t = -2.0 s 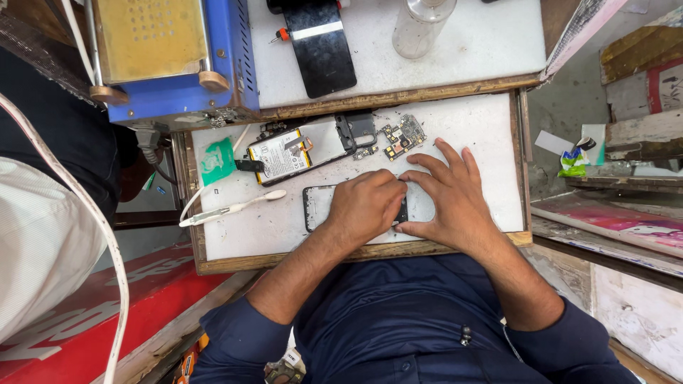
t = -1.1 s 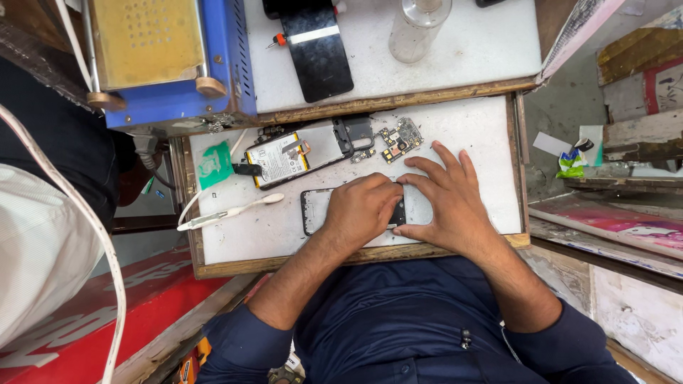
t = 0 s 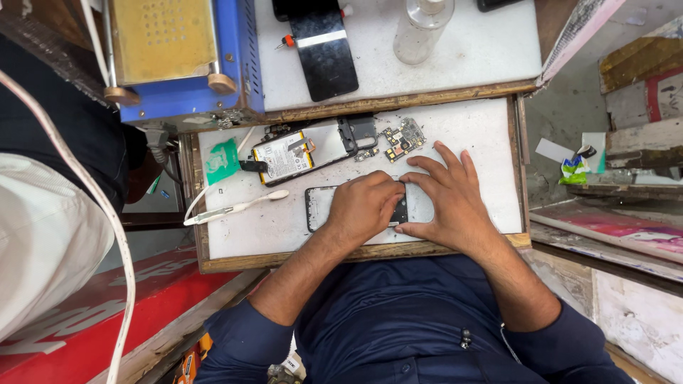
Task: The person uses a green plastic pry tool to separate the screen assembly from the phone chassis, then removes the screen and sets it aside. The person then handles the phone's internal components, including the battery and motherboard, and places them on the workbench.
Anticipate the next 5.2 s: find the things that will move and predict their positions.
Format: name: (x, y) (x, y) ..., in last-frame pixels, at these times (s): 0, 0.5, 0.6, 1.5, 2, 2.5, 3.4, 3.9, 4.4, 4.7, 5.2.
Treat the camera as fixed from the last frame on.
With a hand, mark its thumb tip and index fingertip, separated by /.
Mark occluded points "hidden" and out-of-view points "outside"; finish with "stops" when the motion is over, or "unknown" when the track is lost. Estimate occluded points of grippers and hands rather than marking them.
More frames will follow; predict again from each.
left hand: (401, 197)/(402, 192) (401, 199)/(402, 193) (401, 200)/(402, 195) (404, 182)/(404, 178) (388, 207)/(386, 202) (390, 208)/(388, 201) (396, 208)/(387, 203) (396, 208)/(388, 202) (399, 208)/(391, 202) (397, 208)/(390, 203) (391, 211)/(389, 204)
right hand: (401, 234)/(406, 179) (400, 237)/(405, 184) (401, 237)/(407, 183) (404, 232)/(409, 177) (413, 194)/(414, 178) (420, 195)/(419, 182) (424, 172)/(429, 155) (421, 199)/(421, 182) (425, 191)/(425, 178) (410, 173)/(416, 168) (414, 198)/(415, 182)

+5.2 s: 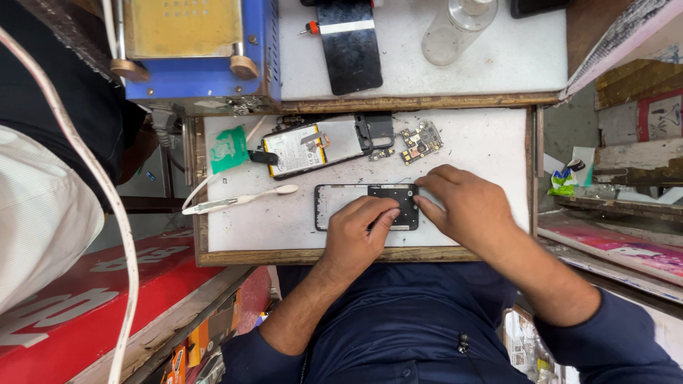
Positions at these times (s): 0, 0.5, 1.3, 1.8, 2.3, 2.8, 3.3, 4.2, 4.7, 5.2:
black and silver phone mid-frame: (366, 207) (366, 206) (371, 205) (367, 208) (359, 216) (354, 221) (355, 222) (358, 212) (357, 217) (355, 218)
left hand: (396, 212)/(394, 205) (399, 233)/(399, 224) (402, 230)/(401, 222) (384, 222)/(384, 214) (329, 182)/(326, 176) (326, 181)/(323, 175) (329, 181)/(327, 176) (321, 182)/(319, 175) stops
right hand: (418, 201)/(420, 185) (429, 195)/(428, 182) (416, 189)/(421, 177) (407, 239)/(395, 191) (379, 263)/(389, 216) (373, 277)/(382, 234) (374, 275)/(385, 240) (385, 258)/(392, 224) (380, 269)/(394, 238) (380, 268)/(399, 243)

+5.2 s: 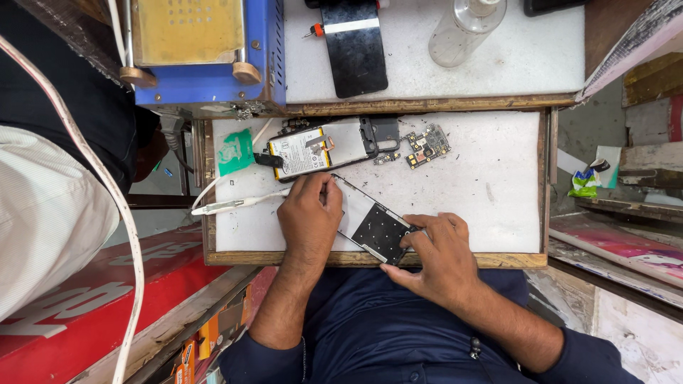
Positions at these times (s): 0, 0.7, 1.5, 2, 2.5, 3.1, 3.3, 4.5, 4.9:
left hand: (331, 182)/(328, 178) (335, 179)/(331, 177) (339, 181)/(338, 183) (356, 190)/(354, 191) (346, 183)/(344, 187) (346, 181)/(344, 185) (379, 205)/(375, 208) (349, 177)/(345, 178) (367, 188)/(364, 193)
right hand: (387, 270)/(407, 245) (387, 268)/(410, 247) (388, 267)/(411, 247) (390, 264)/(413, 244) (391, 263)/(414, 245) (391, 263)/(415, 246) (393, 262)/(415, 245) (395, 261)/(418, 244) (397, 262)/(422, 246)

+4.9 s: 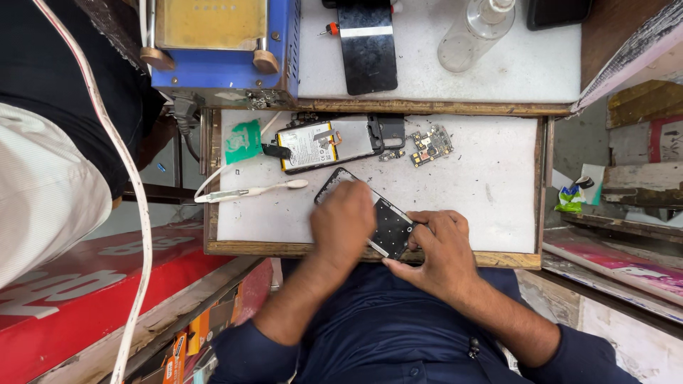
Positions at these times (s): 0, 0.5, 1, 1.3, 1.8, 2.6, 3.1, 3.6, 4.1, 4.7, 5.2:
black and silver phone mid-frame: (364, 214) (367, 212) (366, 212) (370, 205) (373, 200) (370, 202) (369, 203) stops
left hand: (366, 189)/(363, 194) (395, 215)/(392, 222) (387, 206)/(385, 209) (368, 191)/(366, 188) (378, 201)/(375, 196) (392, 215)/(388, 207) (391, 208)/(386, 203) (408, 207)/(407, 204) (415, 203)/(408, 198) (412, 205)/(409, 202) (416, 201)/(410, 197)
right hand: (392, 264)/(417, 249) (396, 261)/(417, 246) (394, 262)/(417, 246) (403, 253)/(419, 227) (399, 190)/(401, 178) (397, 220)/(399, 207) (451, 202)/(463, 180) (402, 248)/(419, 200) (405, 246)/(419, 199) (403, 244)/(425, 197) (407, 244)/(425, 196)

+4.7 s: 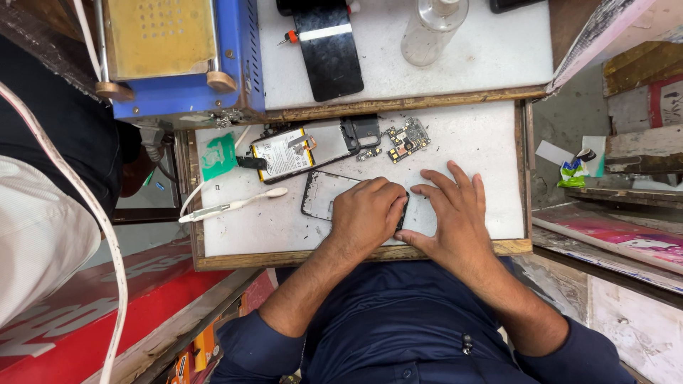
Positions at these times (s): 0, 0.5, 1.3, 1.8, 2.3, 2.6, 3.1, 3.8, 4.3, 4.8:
black and silver phone mid-frame: (354, 204) (355, 204) (360, 197) (363, 196) (365, 198) (365, 198) (363, 200) (399, 187) (386, 181) (383, 178)
left hand: (403, 200)/(400, 197) (406, 196)/(400, 193) (405, 232)/(401, 223) (408, 229)/(404, 223) (409, 232)/(406, 225) (408, 231)/(406, 224) (364, 224)/(359, 218) (406, 212)/(403, 207) (392, 202)/(393, 194) (402, 188)/(400, 182)
right hand: (399, 240)/(416, 190) (403, 239)/(416, 189) (419, 193)/(422, 186) (425, 193)/(427, 185) (443, 165)/(454, 162) (413, 192)/(414, 177) (413, 190)/(411, 181) (423, 219)/(422, 207) (402, 240)/(411, 163) (401, 241)/(404, 163)

